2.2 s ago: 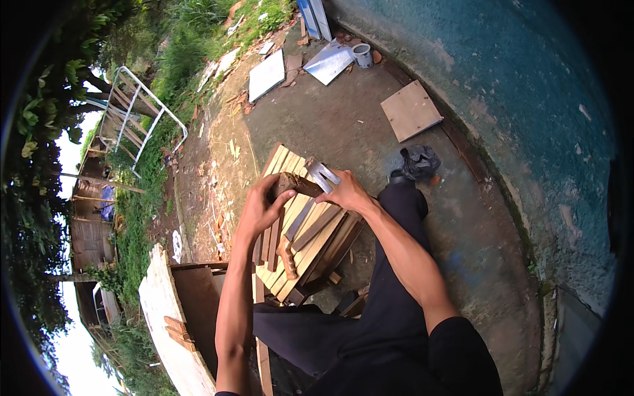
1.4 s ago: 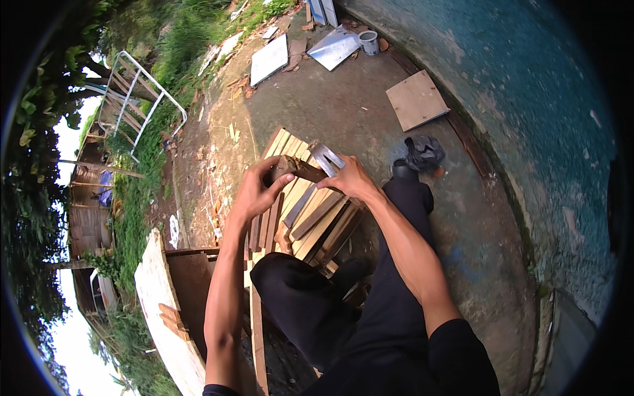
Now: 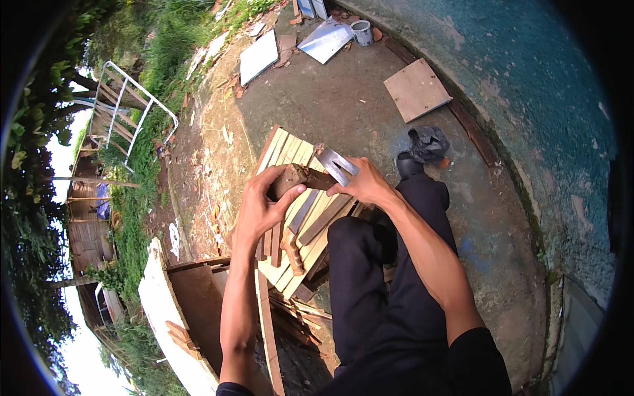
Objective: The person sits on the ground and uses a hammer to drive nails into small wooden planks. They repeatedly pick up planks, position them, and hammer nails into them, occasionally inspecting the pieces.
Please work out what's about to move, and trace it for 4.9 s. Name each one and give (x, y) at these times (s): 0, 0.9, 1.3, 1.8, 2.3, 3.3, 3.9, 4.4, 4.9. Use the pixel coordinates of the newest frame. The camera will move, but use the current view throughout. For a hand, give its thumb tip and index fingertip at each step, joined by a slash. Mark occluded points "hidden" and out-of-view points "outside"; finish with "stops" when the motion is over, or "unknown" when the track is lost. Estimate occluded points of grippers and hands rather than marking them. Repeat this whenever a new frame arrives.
claw hammer with wooden handle: (338, 167) (364, 176) (345, 154) (322, 159) (332, 170) (346, 174) (350, 153) (337, 176) (366, 164)
frame of joined brown wooden planks: (300, 178) (303, 184) (307, 187) (298, 206) (301, 214) (301, 214) (305, 217) stops
left hand: (304, 188)/(289, 170) (313, 186)/(295, 169) (322, 180)/(308, 163) (324, 178)/(312, 162) (332, 183)/(319, 167) (331, 183)/(317, 166) (336, 188)/(319, 168) (336, 187)/(320, 170) (339, 192)/(325, 169)
right hand: (328, 194)/(335, 168) (346, 174)/(356, 167) (314, 170)/(344, 171) (319, 185)/(333, 159) (329, 193)/(335, 167) (341, 192)/(346, 163) (341, 188)/(345, 154) (341, 204)/(346, 169) (364, 190)/(376, 162)

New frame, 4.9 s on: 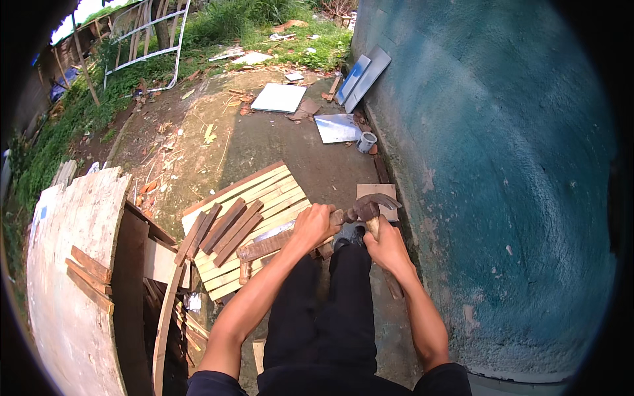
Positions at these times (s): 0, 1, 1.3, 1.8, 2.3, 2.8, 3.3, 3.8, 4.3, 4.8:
claw hammer with wooden handle: (374, 220) (375, 287) (379, 289) (388, 273) (350, 265) (436, 253) (389, 250) (419, 222) (431, 223) (415, 248)
frame of joined brown wooden planks: (297, 236) (276, 276) (279, 284) (298, 255) (286, 197) (304, 229) (331, 237) (358, 204) (381, 209) (393, 232)
left hand: (337, 230)/(332, 212) (281, 309)/(293, 267) (286, 318)/(301, 275) (299, 281)/(296, 210) (292, 227)/(296, 206) (294, 263)/(304, 241) (344, 257)/(347, 220) (350, 215)/(354, 204) (354, 192)/(358, 195) (345, 233)/(346, 235)
right hand: (368, 232)/(377, 222) (320, 314)/(337, 279) (329, 319)/(341, 289) (329, 295)/(353, 268) (314, 258)/(324, 227) (400, 245)/(402, 224) (371, 265)/(361, 226) (384, 235)/(397, 223) (413, 231)/(420, 225) (405, 252)/(411, 248)

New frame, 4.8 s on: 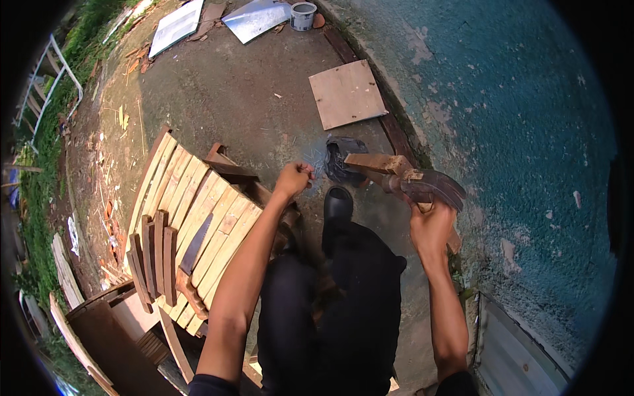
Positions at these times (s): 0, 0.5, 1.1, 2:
claw hammer with wooden handle: (428, 192) (411, 188) (398, 186) (398, 183)
frame of joined brown wooden planks: (381, 165) (377, 163) (366, 163) (366, 162)
left hand: (308, 170)/(311, 172) (305, 186)/(303, 187) (307, 183)/(305, 186) (302, 187)/(299, 189)
right hand: (410, 202)/(420, 193) (401, 194)/(404, 174) (391, 190)/(393, 170) (392, 188)/(393, 170)

